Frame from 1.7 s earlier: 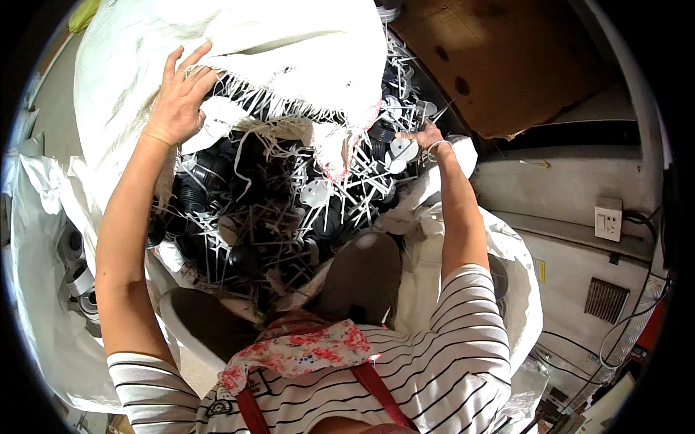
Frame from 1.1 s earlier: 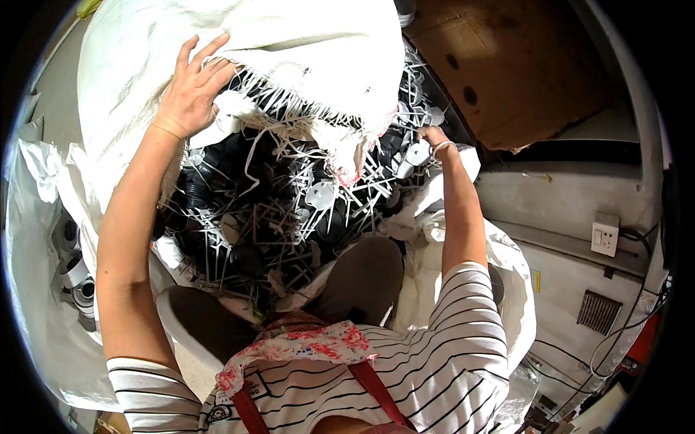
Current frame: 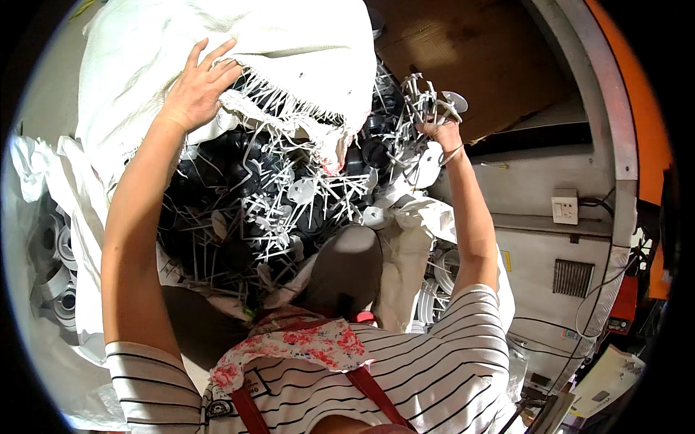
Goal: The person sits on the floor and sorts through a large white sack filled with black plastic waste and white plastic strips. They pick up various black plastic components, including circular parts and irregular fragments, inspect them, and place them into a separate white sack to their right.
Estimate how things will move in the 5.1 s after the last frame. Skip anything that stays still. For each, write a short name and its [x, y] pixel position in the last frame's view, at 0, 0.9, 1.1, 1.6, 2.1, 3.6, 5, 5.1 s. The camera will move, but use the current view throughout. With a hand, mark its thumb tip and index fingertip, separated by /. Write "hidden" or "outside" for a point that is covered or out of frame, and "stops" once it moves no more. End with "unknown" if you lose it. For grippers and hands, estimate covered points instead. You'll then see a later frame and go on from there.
large tangle of white plastic sprues: [430, 128] [535, 226] [482, 318] [429, 311] [429, 311] hidden hidden hidden
bunch of white plastic sprues: hidden hidden hidden hidden hidden [358, 130] [457, 296] [439, 310]
left hand: [213, 87]/[234, 69] [222, 83]/[244, 63] [223, 81]/[245, 60] [221, 84]/[243, 64] [216, 88]/[235, 68] [209, 93]/[229, 76] [222, 95]/[244, 66] [225, 111]/[247, 78]
right hand: [418, 128]/[423, 115] [528, 229]/[527, 215] [483, 317]/[489, 302] [362, 189]/[366, 164] [391, 141]/[404, 128] [348, 131]/[353, 124] [487, 321]/[499, 302] [479, 290]/[492, 279]

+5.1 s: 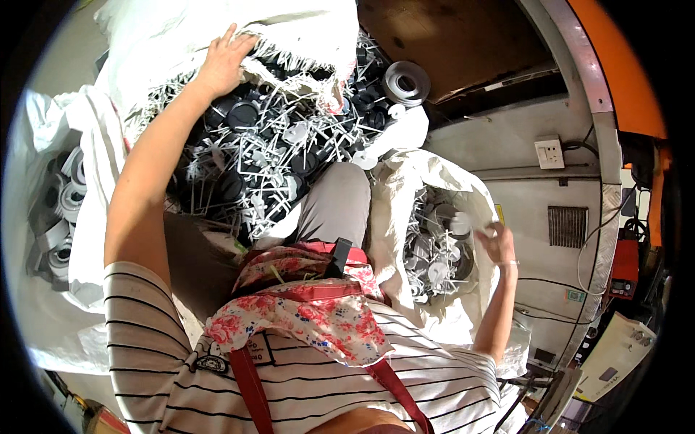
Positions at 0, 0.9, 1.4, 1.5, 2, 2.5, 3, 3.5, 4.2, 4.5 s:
large white woven sack with frayed edge: [255, 60] [237, 73] [234, 79] [229, 75] [219, 89] [222, 105] [230, 96] [228, 101] [230, 102] [229, 111]
bunch of white plastic sprues: hidden [342, 133] [338, 130] [347, 126] [453, 224] [434, 283] hidden hidden hidden hidden
small black plastic cap: hidden hidden [360, 188] [360, 188] [360, 188] [360, 188] [357, 196] [371, 133] hidden hidden
left hand: [236, 64]/[256, 37] [195, 179]/[184, 164] [232, 224]/[223, 204] [237, 225]/[227, 205] [234, 232]/[228, 213] [251, 245]/[251, 221] [255, 236]/[254, 215] [253, 232]/[254, 207] [242, 227]/[241, 201] [240, 228]/[237, 203]
right hand: [475, 236]/[488, 228] [335, 136]/[336, 119] [324, 128]/[331, 109] [327, 124]/[333, 113] [444, 223]/[446, 204] [441, 224]/[444, 215] [352, 202]/[371, 172] [356, 150]/[366, 132] [362, 111]/[362, 117] [350, 165]/[362, 170]

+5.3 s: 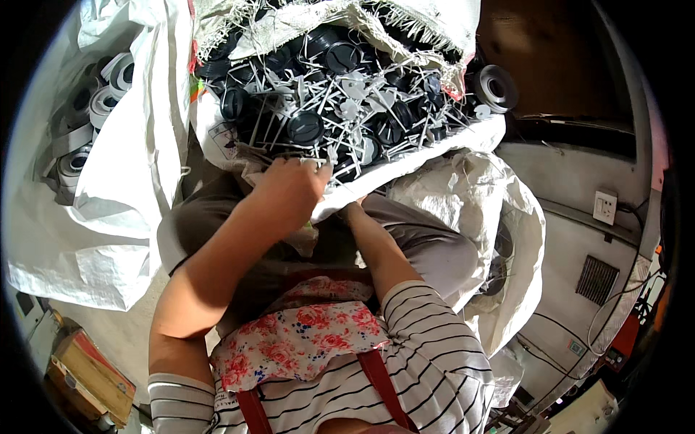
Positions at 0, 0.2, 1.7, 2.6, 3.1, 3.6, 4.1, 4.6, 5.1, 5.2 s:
large white woven sack with frayed edge: [335, 24] [330, 22] [308, 24] [298, 24] [307, 20] [314, 20] [310, 23] [311, 14] [301, 15] [299, 16]
bunch of white sprues with discs: [361, 100] [361, 100] [361, 100] [355, 93] [397, 78] [492, 122] [489, 274] hidden hidden hidden
round black plastic lid: [342, 58] [342, 58] [342, 58] [342, 58] [342, 58] hidden hidden hidden hidden [356, 64]
left hand: [317, 198]/[322, 171] [324, 210]/[332, 185] [318, 198]/[319, 184] [322, 196]/[331, 186] [317, 201]/[327, 186] [312, 193]/[311, 179] [308, 212]/[311, 202] [312, 206]/[312, 201] [315, 206]/[320, 201] [316, 206]/[321, 200]
right hand: [341, 213]/[348, 206] [344, 209]/[349, 202] [415, 105]/[422, 101] [345, 105]/[369, 72] [378, 71]/[381, 62] [485, 123]/[487, 95] [523, 285]/[539, 277] [317, 143]/[325, 123] [361, 86]/[384, 75] [347, 69]/[368, 70]

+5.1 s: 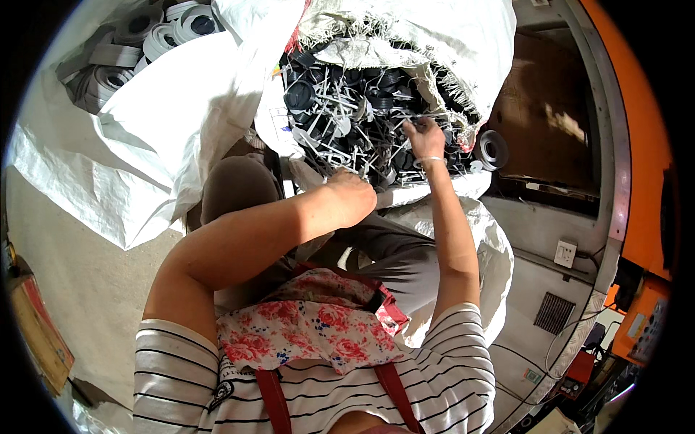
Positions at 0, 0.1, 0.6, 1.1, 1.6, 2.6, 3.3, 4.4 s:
round black plastic lid: hidden [403, 104] [413, 118] hidden hidden hidden hidden hidden
tangle of white plastic sprues: [337, 109] [337, 109] [337, 109] [337, 109] [337, 109] [337, 109] [339, 105] [422, 110]
small bunch of white plastic sprues: hidden hidden hidden [381, 148] [440, 133] hidden hidden hidden
left hand: [354, 204]/[355, 201] [356, 203]/[356, 201] [352, 207]/[356, 202] [353, 204]/[354, 200] [350, 209]/[352, 204] [351, 205]/[349, 202] [351, 208]/[352, 202] [341, 195]/[342, 193]
right hand: [401, 122]/[418, 119] [392, 105]/[404, 112] [407, 133]/[412, 130] [375, 151]/[388, 126] [434, 130]/[433, 123] [340, 124]/[347, 99] [328, 108]/[325, 96] [407, 105]/[406, 91]

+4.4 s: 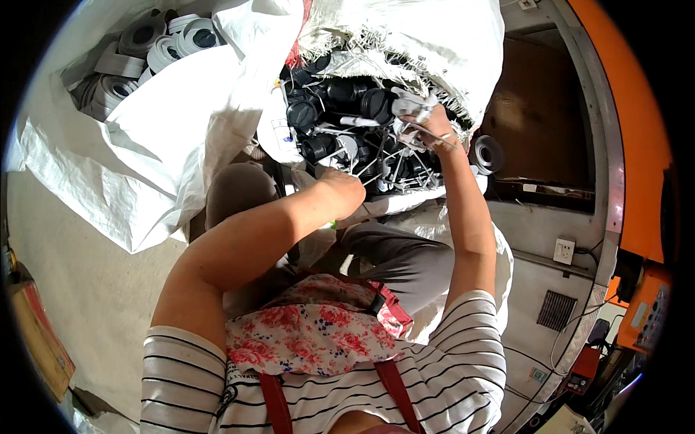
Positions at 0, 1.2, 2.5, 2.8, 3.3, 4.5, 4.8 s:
large white woven sack with frayed edge: [391, 63] [391, 71] [389, 73] [392, 76] [396, 83] [390, 79] [390, 79]
tangle of white plastic sprues: [416, 117] [465, 301] hidden hidden hidden hidden hidden
bunch of thin white plastic sprues: hidden hidden [451, 149] [487, 172] [465, 311] hidden hidden
white sprues with round discs: hidden hidden hidden hidden hidden [378, 167] [404, 164]
left hand: [342, 202]/[343, 200] [338, 206]/[338, 197] [341, 203]/[339, 193] [336, 200]/[336, 187] [330, 222]/[328, 210] [356, 123]/[350, 111] [355, 118]/[349, 108]
right hand: [402, 114]/[401, 100] [480, 236]/[485, 231] [448, 147]/[454, 144] [485, 174]/[483, 171] [517, 306]/[519, 304] [376, 170]/[385, 165] [413, 158]/[422, 164]

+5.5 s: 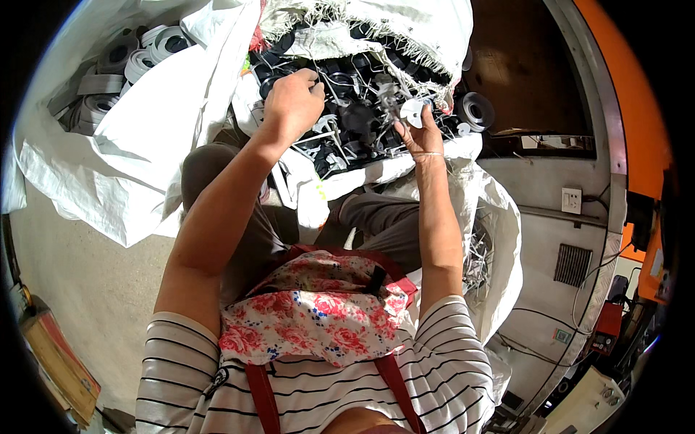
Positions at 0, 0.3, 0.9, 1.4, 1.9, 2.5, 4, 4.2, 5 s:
large white woven sack with frayed edge: [358, 43] [358, 43] [358, 43] [358, 43] [358, 43] [358, 43] [378, 51] [386, 41] [381, 35]
white sprues with round discs: [408, 111] [431, 115] [473, 256] hidden hidden hidden hidden hidden hidden
bunch of white sprues with discs: hidden hidden hidden [325, 118] [354, 106] [416, 116] hidden hidden hidden
few white plastic strips: hidden hidden hidden hidden hidden hidden hidden [416, 143] [452, 121]
left hand: [320, 84]/[312, 77] [322, 84]/[315, 77] [305, 69]/[301, 63] [310, 71]/[302, 63] [305, 68]/[299, 60] [307, 73]/[303, 70] [367, 47]/[395, 47] [359, 24]/[381, 4] [355, 17]/outside
right hand: [426, 106]/[412, 103] [461, 122]/[449, 113] [510, 232]/[520, 228] [305, 131]/[308, 96] [353, 92]/[354, 102] [432, 99]/[419, 97] [411, 146]/[433, 128] [410, 142]/[429, 121] [466, 115]/[473, 105]

